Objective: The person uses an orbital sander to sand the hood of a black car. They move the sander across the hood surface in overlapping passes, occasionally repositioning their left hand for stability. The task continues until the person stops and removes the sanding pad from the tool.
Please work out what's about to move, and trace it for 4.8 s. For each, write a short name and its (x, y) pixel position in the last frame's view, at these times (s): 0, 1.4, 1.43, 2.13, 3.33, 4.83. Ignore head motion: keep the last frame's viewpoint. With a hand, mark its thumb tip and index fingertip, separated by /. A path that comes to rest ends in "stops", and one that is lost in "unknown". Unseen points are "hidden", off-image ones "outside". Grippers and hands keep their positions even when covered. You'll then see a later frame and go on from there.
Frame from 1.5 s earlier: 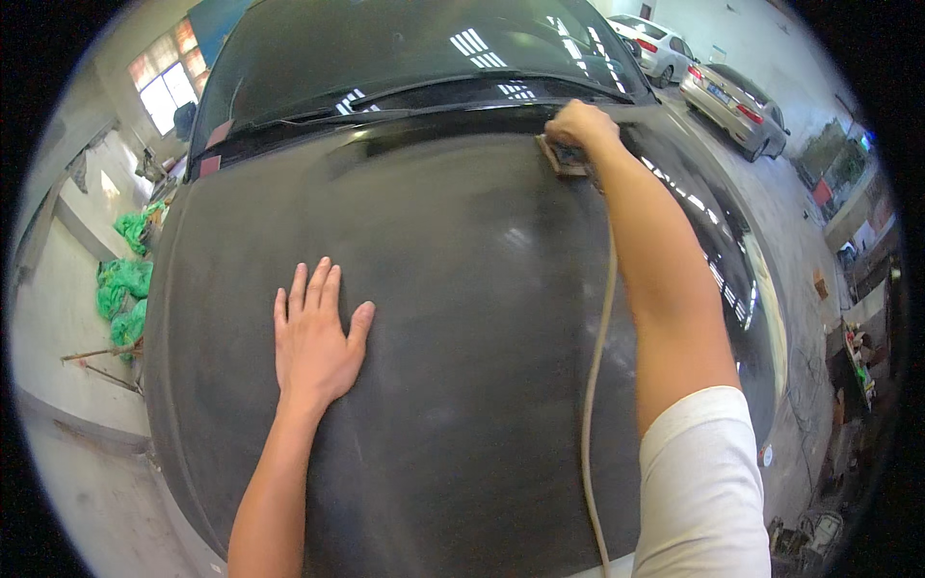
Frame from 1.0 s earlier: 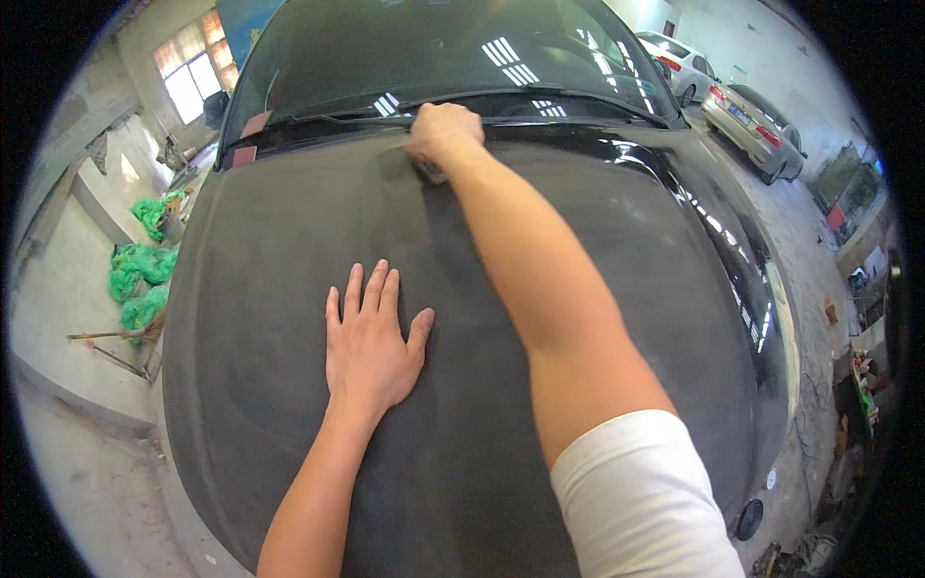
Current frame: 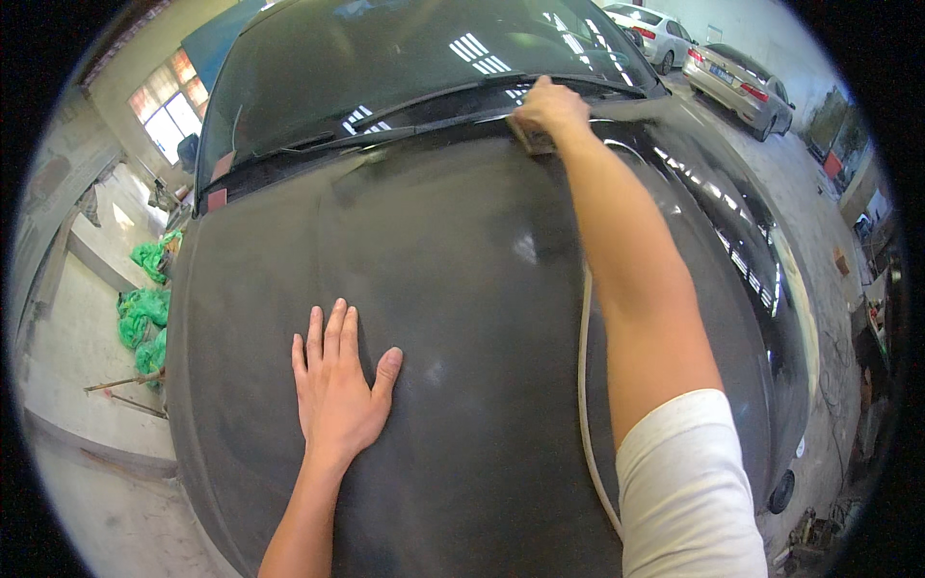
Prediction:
pneumatic orbital sander: (532, 134) (557, 128) (560, 129) (431, 162) (617, 163) (523, 231)
left hand: (393, 352)/(345, 310) (373, 359)/(328, 318) (373, 359)/(328, 318) (369, 355)/(329, 314) (386, 352)/(337, 311) (385, 331)/(347, 299)
right hand: (522, 113)/(548, 85) (550, 107)/(571, 88) (555, 108)/(575, 88) (388, 143)/(399, 120) (617, 144)/(622, 133) (508, 220)/(526, 179)

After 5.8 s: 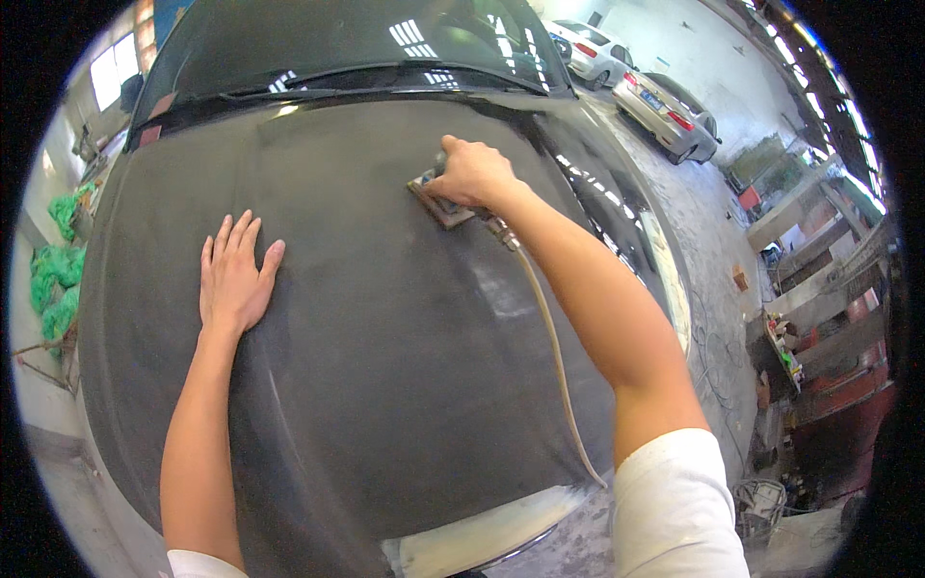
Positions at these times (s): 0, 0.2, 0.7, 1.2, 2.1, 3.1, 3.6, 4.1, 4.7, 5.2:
pneumatic orbital sander: (445, 199) (503, 190) (515, 196) (347, 201) (500, 181) (543, 219) (325, 267) (540, 239) (497, 296) (451, 307)
right hand: (436, 183)/(455, 154) (482, 174)/(507, 153) (500, 177)/(520, 158) (339, 176)/(355, 152) (490, 162)/(509, 149) (527, 199)/(556, 187) (339, 263)/(352, 226) (525, 219)/(555, 204) (492, 288)/(523, 259) (445, 298)/(480, 265)

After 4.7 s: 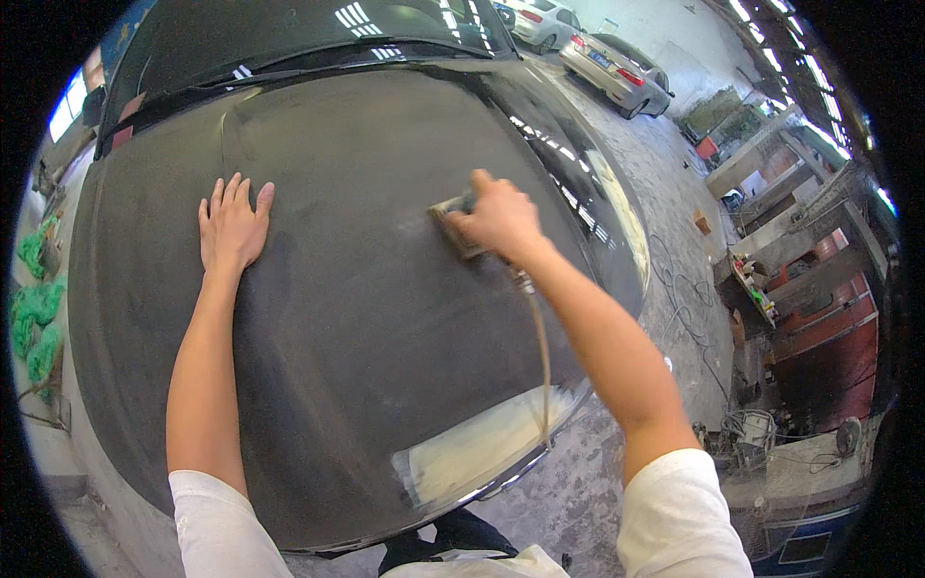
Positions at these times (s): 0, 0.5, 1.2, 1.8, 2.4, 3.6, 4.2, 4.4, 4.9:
pneumatic orbital sander: (462, 225) (423, 237) (425, 325) (313, 327) (418, 420) (447, 388) outside outside outside
left hand: (268, 188)/(239, 180) (270, 188)/(242, 177) (347, 376)/(303, 332) (282, 343)/(245, 317) (380, 492)/(359, 455) (172, 431)/(153, 380) (147, 411)/(142, 364) (150, 406)/(145, 360) (163, 435)/(164, 395)
right hand: (457, 217)/(482, 192) (418, 228)/(445, 199) (425, 339)/(436, 299) (316, 329)/(325, 288) (415, 431)/(433, 392) (429, 389)/(501, 367) outside outside outside

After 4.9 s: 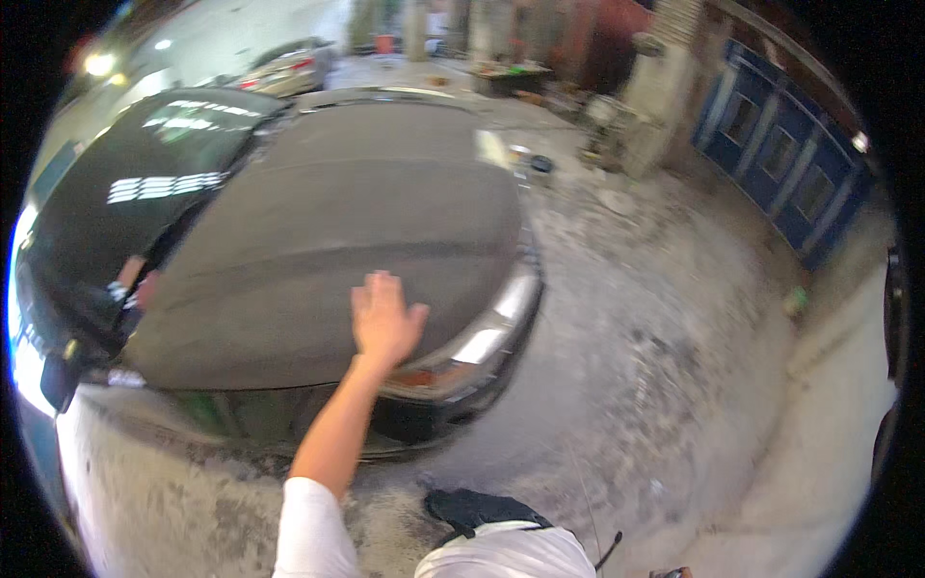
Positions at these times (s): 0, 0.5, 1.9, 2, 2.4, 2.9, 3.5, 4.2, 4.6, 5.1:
pneumatic orbital sander: (669, 572) (425, 262) (291, 145) (287, 150) (289, 147) (278, 169) (276, 176) (392, 186) (368, 223) (365, 237)
left hand: (417, 309)/(390, 278) (266, 312)/(244, 293) (253, 197)/(238, 186) (254, 197)/(239, 186) (254, 199)/(239, 187) (253, 197)/(240, 186) (245, 199)/(239, 188) (262, 199)/(259, 195) (296, 231)/(276, 220) (321, 239)/(293, 224)
right hand: outside/(674, 568) (417, 266)/(438, 227) (280, 137)/(294, 127) (274, 145)/(289, 131) (276, 142)/(293, 128) (266, 167)/(281, 144) (268, 172)/(283, 150) (374, 178)/(402, 151) (358, 218)/(373, 190) (367, 244)/(383, 217)

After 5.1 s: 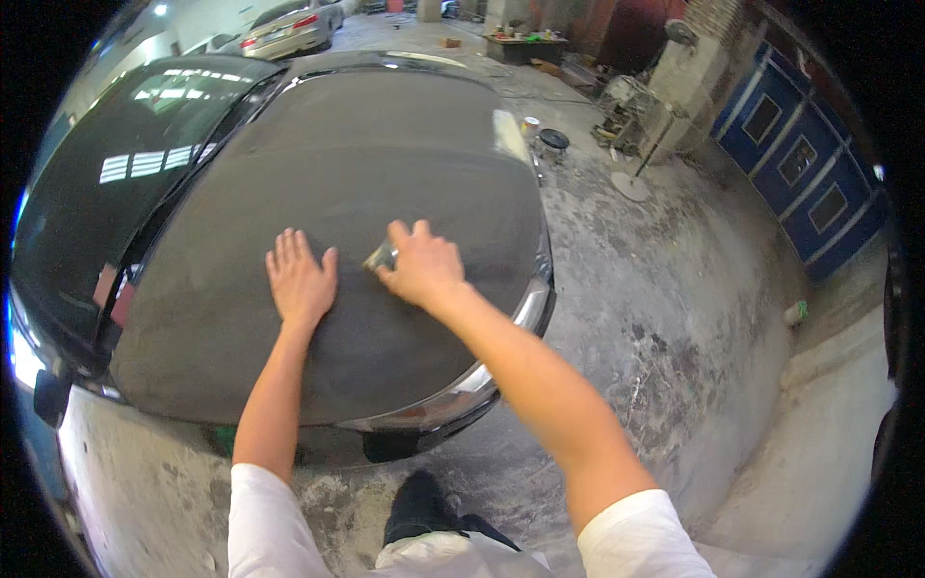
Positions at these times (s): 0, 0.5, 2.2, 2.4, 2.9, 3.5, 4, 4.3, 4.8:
pneumatic orbital sander: (384, 259) (516, 202) (472, 78) (468, 75) (445, 78) (467, 82) (413, 73) (446, 77) (420, 77)
left hand: (328, 252)/(294, 231) (311, 255)/(282, 235) (455, 199)/(424, 196) (454, 164)/(426, 165) (455, 126)/(438, 132) unknown
right hand: (387, 268)/(406, 233) (509, 205)/(524, 183) (471, 80)/(466, 67) (469, 77)/(463, 65) (449, 78)/(432, 68) (471, 83)/(456, 75) (418, 72)/(396, 64) (449, 76)/(433, 70) (421, 76)/(406, 67)

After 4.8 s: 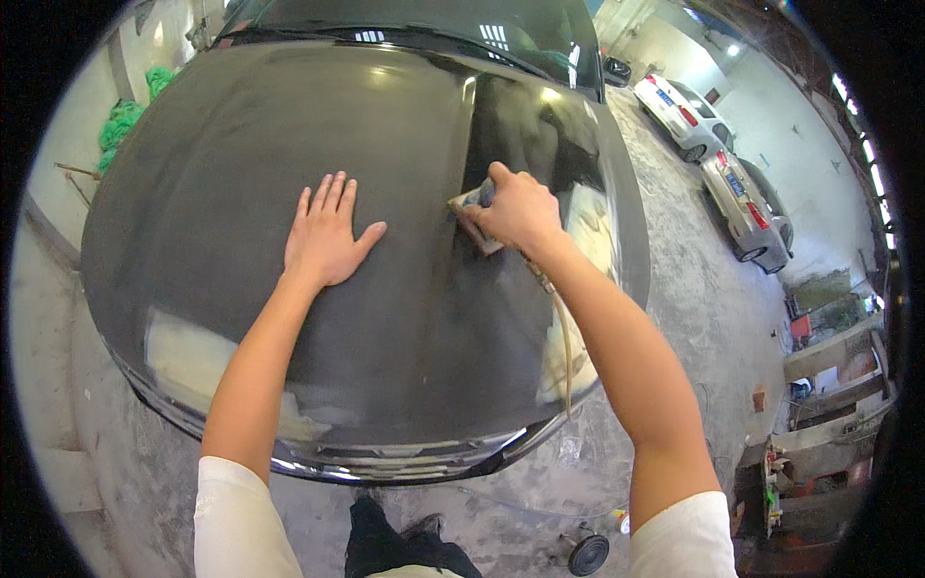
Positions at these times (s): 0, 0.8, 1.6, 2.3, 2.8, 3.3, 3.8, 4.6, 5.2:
pneumatic orbital sander: (478, 214) (480, 137) (460, 299) (481, 137) (471, 163) (467, 301) (484, 201) (493, 155) (502, 279)
right hand: (468, 210)/(496, 181) (463, 125)/(498, 112) (452, 313)/(483, 277) (465, 127)/(498, 110) (454, 155)/(490, 136) (464, 316)/(492, 278) (472, 200)/(504, 172) (474, 143)/(512, 126) (496, 290)/(526, 258)

